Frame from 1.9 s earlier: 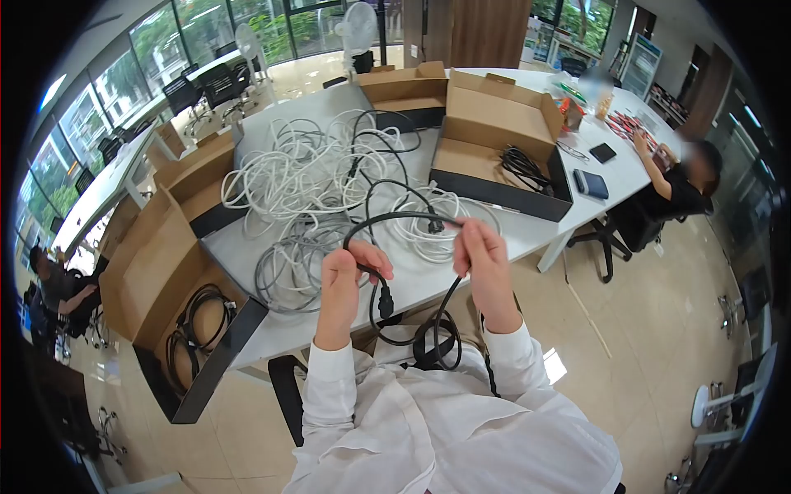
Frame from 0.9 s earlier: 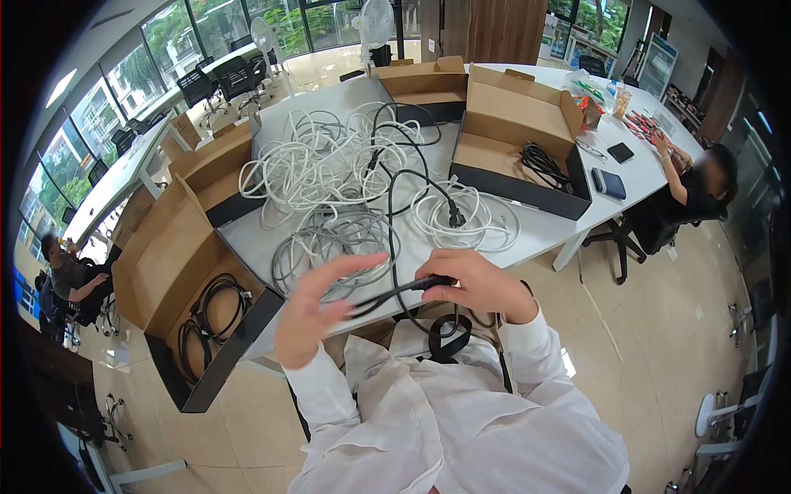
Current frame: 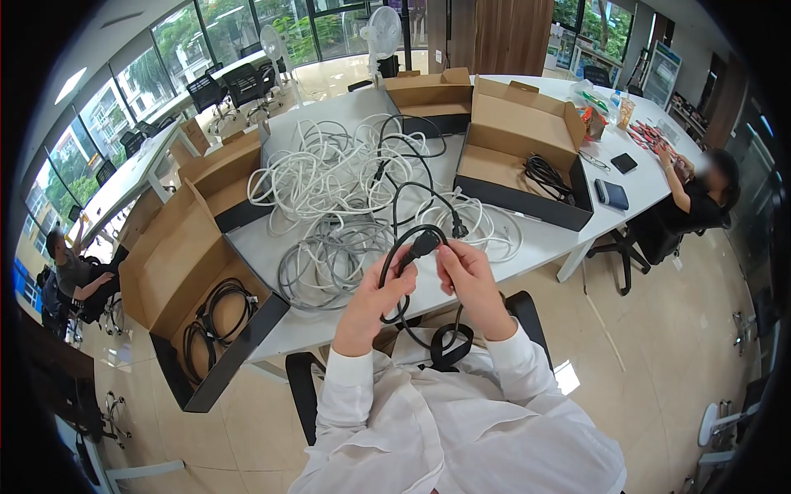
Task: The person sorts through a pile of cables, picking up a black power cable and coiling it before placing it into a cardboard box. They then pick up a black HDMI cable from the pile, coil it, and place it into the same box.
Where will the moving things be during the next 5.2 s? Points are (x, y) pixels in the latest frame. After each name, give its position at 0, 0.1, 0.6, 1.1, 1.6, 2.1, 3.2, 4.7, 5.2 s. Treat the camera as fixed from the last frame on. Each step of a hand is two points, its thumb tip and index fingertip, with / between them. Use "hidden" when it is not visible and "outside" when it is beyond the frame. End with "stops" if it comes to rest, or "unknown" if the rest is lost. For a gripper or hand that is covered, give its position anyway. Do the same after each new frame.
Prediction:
black power cable: (412, 253) (414, 251) (411, 253) (414, 278) (417, 278) (437, 280) (411, 226) (432, 228) (433, 236)
left hand: (409, 278)/(416, 255) (415, 270)/(419, 244) (401, 261)/(362, 223) (425, 271)/(423, 253) (391, 257)/(370, 265) (429, 287)/(421, 278) (388, 223)/(390, 216) (410, 239)/(420, 225) (411, 252)/(422, 229)
right hand: (442, 249)/(428, 252) (438, 245)/(422, 243) (427, 251)/(415, 246) (411, 286)/(409, 268) (450, 297)/(445, 283) (456, 279)/(449, 272) (445, 239)/(426, 261) (446, 230)/(422, 228) (420, 253)/(419, 231)

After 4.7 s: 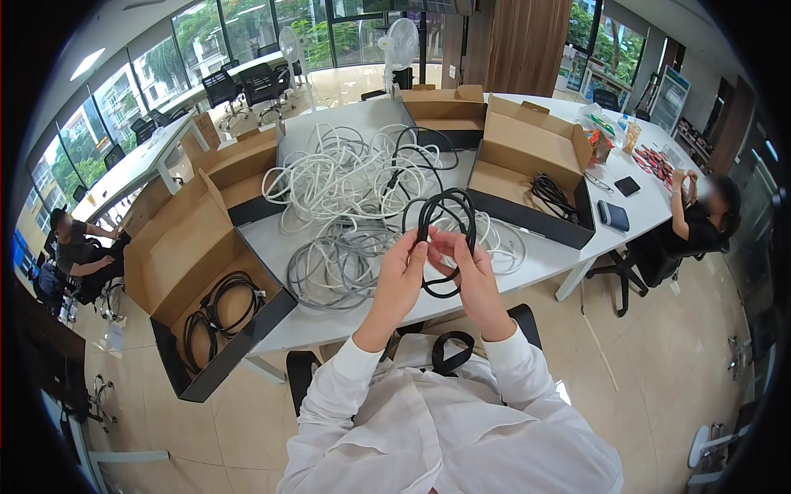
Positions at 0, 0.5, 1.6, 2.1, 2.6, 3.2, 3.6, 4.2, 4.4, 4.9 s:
black power cable: (446, 235) (447, 242) (416, 263) (413, 272) (399, 249) (424, 264) (445, 257) (432, 268) (439, 275) (435, 255)
left hand: (424, 243)/(435, 231) (424, 256)/(436, 235) (392, 249)/(402, 235) (397, 274)/(410, 253) (374, 262)/(370, 235) (396, 280)/(389, 252) (418, 290)/(411, 258) (422, 292)/(419, 291) (422, 273)/(424, 256) (410, 235)/(421, 246)
right hand: (460, 237)/(436, 234) (433, 256)/(433, 237) (442, 253)/(436, 233) (427, 270)/(413, 265) (453, 277)/(450, 262) (462, 283)/(435, 259) (467, 259)/(451, 259) (456, 264)/(462, 294) (465, 273)/(475, 303) (481, 237)/(453, 247)

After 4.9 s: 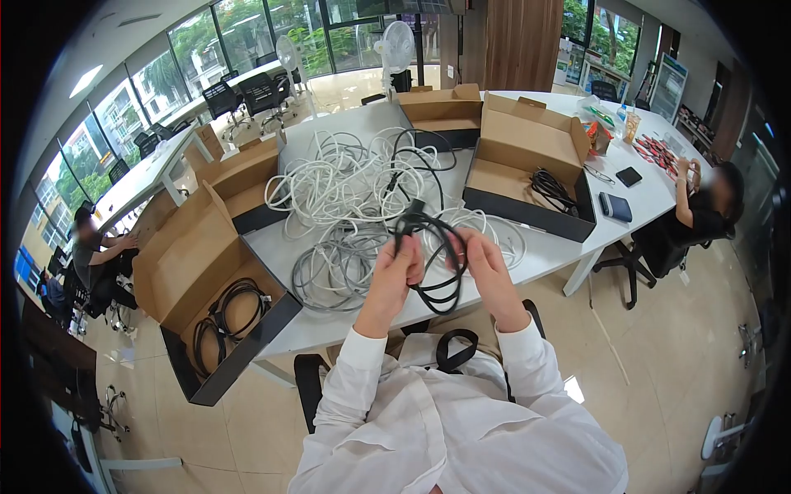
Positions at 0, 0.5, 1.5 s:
black power cable: (430, 253) (344, 255) (388, 244)
left hand: (405, 235)/(417, 245) (334, 225)/(345, 237) (363, 237)/(372, 242)
right hand: (474, 234)/(447, 244) (444, 254)/(428, 258) (434, 272)/(428, 251)

